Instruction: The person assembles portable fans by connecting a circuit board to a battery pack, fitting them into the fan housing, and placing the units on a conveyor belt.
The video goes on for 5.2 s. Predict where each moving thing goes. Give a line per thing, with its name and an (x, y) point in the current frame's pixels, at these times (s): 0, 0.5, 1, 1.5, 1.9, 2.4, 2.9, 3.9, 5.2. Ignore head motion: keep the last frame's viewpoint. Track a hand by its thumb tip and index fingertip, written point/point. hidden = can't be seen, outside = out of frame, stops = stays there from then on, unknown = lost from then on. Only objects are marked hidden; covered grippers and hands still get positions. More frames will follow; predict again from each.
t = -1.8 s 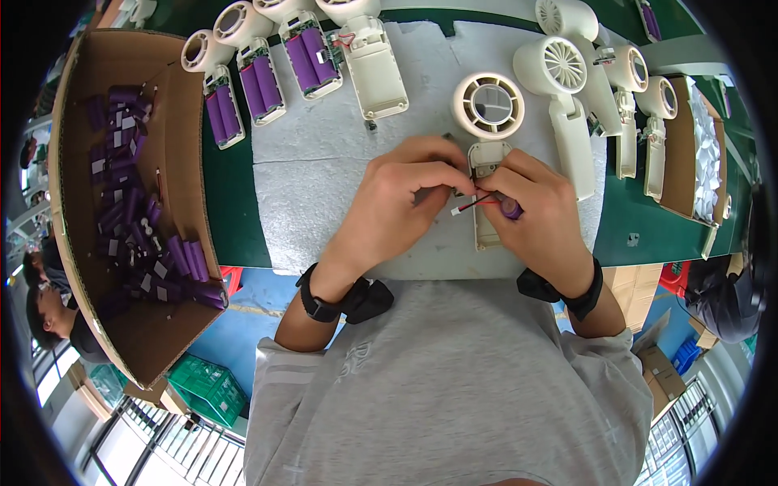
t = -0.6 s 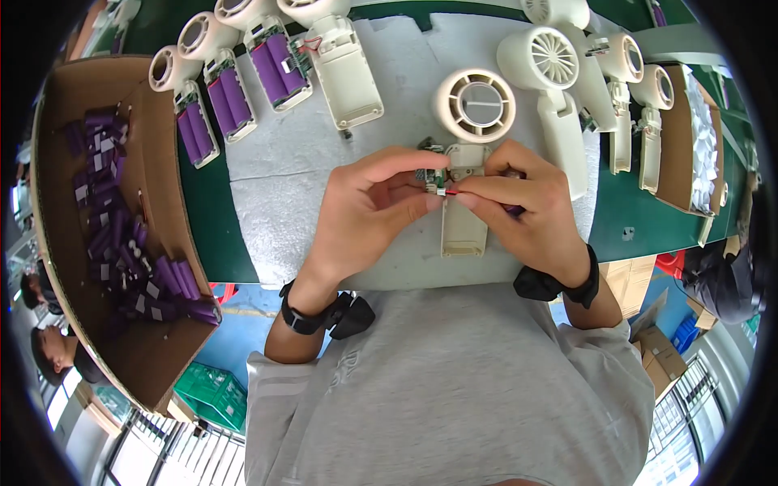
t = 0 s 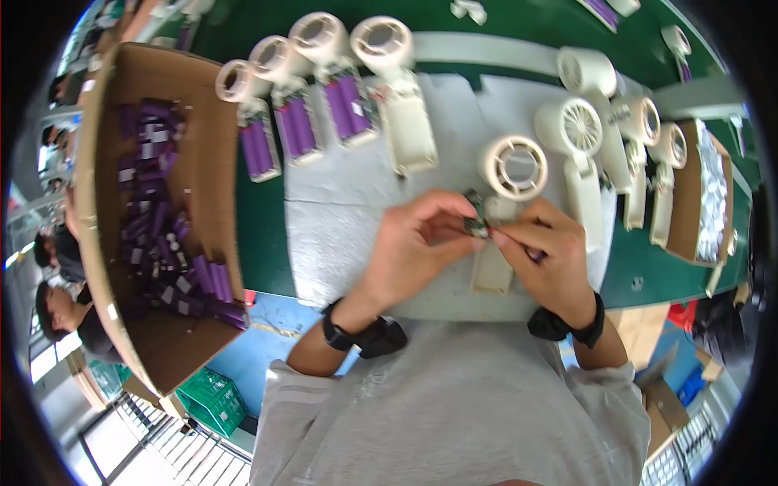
purple battery pack: (535, 253) (531, 254) (517, 254) (519, 248) (531, 246) (541, 252) (539, 254) (543, 236) (525, 240)
left hand: (475, 245)/(473, 213) (473, 243)/(483, 214) (462, 242)/(479, 210) (462, 234)/(476, 211) (482, 241)/(492, 218) (489, 243)/(501, 207) (490, 240)/(496, 211) (501, 225)/(514, 205) (476, 235)/(493, 214)
right hand: (499, 238)/(498, 228) (497, 244)/(494, 235) (483, 247)/(489, 228) (484, 237)/(490, 209) (500, 237)/(503, 212) (509, 234)/(513, 220) (512, 233)/(512, 216) (522, 218)/(524, 199) (542, 272)/(544, 260)

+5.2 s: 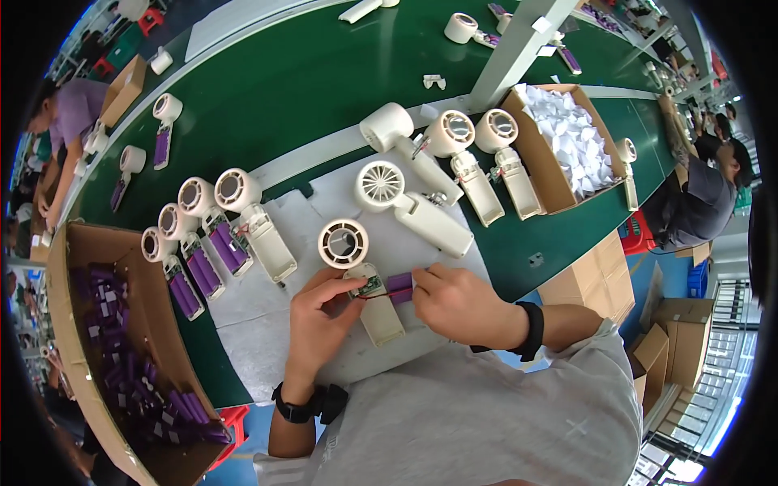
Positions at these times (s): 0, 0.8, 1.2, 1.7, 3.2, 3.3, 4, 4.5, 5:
cream handheld fan housing: (361, 276) (361, 276) (361, 276) (361, 276) (357, 278) (357, 278) (351, 274) (353, 281) (311, 251)
purple battery pack: (402, 287) (413, 286) (405, 285) (415, 284) (390, 318) (389, 319) (374, 313) (375, 317) (353, 267)
left hand: (361, 302)/(363, 280) (361, 301)/(364, 279) (361, 300)/(365, 277) (361, 303)/(364, 280) (367, 296)/(372, 272) (367, 296)/(372, 272) (377, 314)/(373, 273) (380, 308)/(374, 269) (361, 301)/(332, 255)
right hand: (434, 303)/(430, 293) (432, 291)/(439, 280) (420, 293)/(425, 282) (483, 240)/(484, 233) (412, 344)/(386, 302) (412, 344)/(386, 303) (401, 332)/(382, 296) (409, 333)/(376, 291) (381, 280)/(367, 223)

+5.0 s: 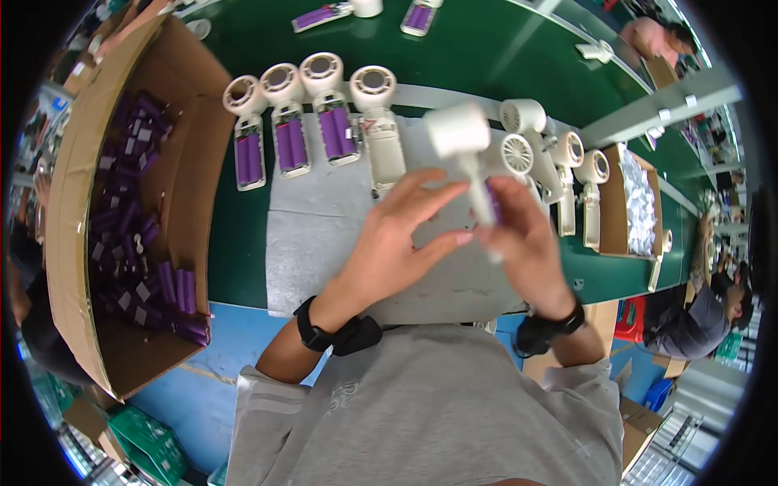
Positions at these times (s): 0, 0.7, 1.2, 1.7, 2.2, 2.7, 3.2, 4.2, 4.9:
cream handheld fan housing: (470, 170) (542, 84) stops
purple battery pack: (491, 204) (546, 98) stops
cream fan with purple battery: (248, 128) (252, 123) (266, 116) (259, 70) (267, 37) (294, 30) stops
cream fan with purple battery: (287, 117) (290, 117) (302, 120) (287, 64) (297, 28) (323, 24) stops
cream fan with purple battery: (329, 104) (329, 104) (338, 93) (330, 63) (344, 32) (375, 30) stops
cream handheld fan housing: (379, 125) (379, 125) (379, 125) (379, 125) (379, 125) (441, 184) (430, 188) stops
purple battery pack: hidden hidden hidden hidden hidden hidden hidden (467, 214) (443, 214)
left hand: (456, 243)/(460, 188) (334, 178)/(306, 125) (330, 178)/(313, 125) (313, 104)/(295, 64) (329, 58)/(302, 25) (227, 155)/(208, 135) (158, 213)/(155, 203) (447, 212)/(449, 183) (415, 221)/(412, 204)
right hand: (482, 233)/(488, 180) (390, 99)/(375, 48) (345, 144)/(329, 122) (355, 92)/(336, 86) (369, 87)/(366, 63) (445, 164)/(407, 137) (475, 192)/(453, 142) (448, 235)/(458, 190) (432, 218)/(434, 195)

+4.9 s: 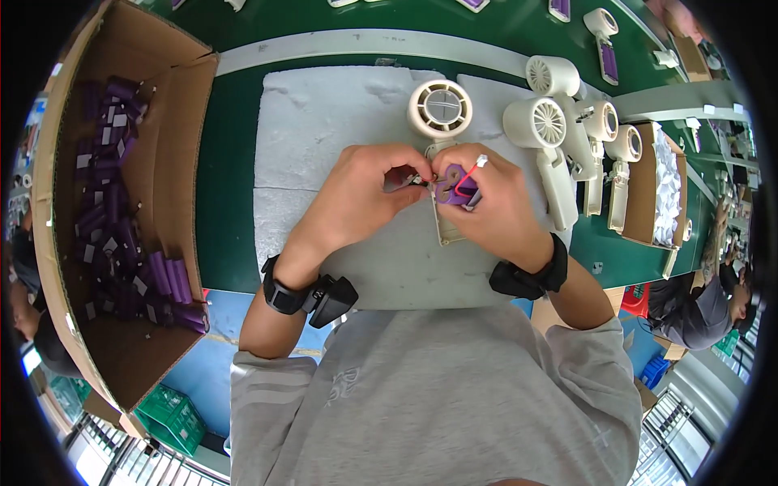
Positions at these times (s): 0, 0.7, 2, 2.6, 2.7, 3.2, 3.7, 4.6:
purple battery pack: (457, 186) (464, 185) (495, 208) (490, 190) (491, 190) (493, 187) (484, 193) (476, 182)
left hand: (423, 192)/(421, 172) (426, 198)/(424, 158) (429, 179)/(431, 174) (425, 192)/(439, 155) (422, 192)/(435, 153) stops
right hand: (443, 188)/(447, 163) (441, 189)/(447, 170) (454, 224)/(452, 211) (449, 187)/(447, 176) (449, 188)/(449, 177) (451, 185)/(451, 174) (449, 183)/(453, 179) (443, 177)/(445, 143)

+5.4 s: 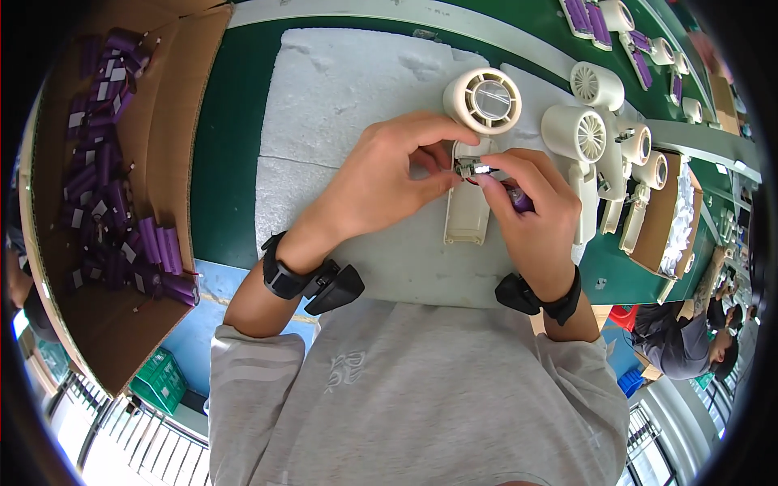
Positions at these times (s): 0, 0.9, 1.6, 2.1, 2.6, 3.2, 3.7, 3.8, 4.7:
purple battery pack: (519, 199) (520, 185) (513, 201) (509, 204) (505, 198) (509, 201) (517, 226) (509, 240) (474, 218)
left hand: (446, 175)/(473, 140) (446, 162)/(483, 154) (457, 175)/(485, 157) (446, 175)/(476, 157) (448, 175)/(475, 157) (442, 182)/(469, 161) (453, 177)/(479, 152) (456, 177)/(480, 154) (463, 177)/(488, 163)
right hand: (481, 182)/(488, 157) (483, 174)/(501, 151) (527, 212)/(532, 208) (523, 214)/(525, 210) (520, 212)/(522, 204) (644, 139)/(653, 112) (511, 244)/(493, 178) (515, 268)/(492, 187) (468, 252)/(478, 209)

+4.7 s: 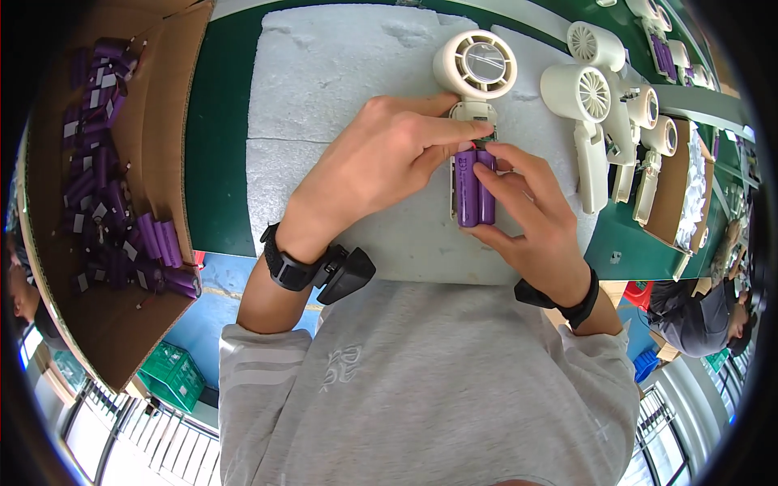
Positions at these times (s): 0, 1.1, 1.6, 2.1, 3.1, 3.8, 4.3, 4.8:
cream handheld fan housing: (474, 122) (472, 66) outside outside hidden hidden hidden hidden
purple battery pack: (475, 187) (471, 127) outside outside hidden hidden hidden hidden
cream handheld fan housing: outside outside (626, 4) (585, 1) (461, 117) stops
purple battery pack: hidden hidden hidden hidden (535, 156) (485, 169) hidden hidden
left hand: (460, 143)/(486, 126) (448, 149)/(466, 90) (415, 90)/(413, 45) (189, 201)/(161, 181) (457, 156)/(446, 121) (410, 155)/(434, 140) (461, 178)/(449, 150) (451, 134)/(443, 135)
right hand: (473, 225)/(479, 177) (473, 148)/(476, 88) (641, 10)/(648, 21) (646, 67)/(634, 46) (549, 116)/(520, 111) (469, 159)/(463, 140) (476, 138)/(478, 101) (462, 148)/(459, 129)

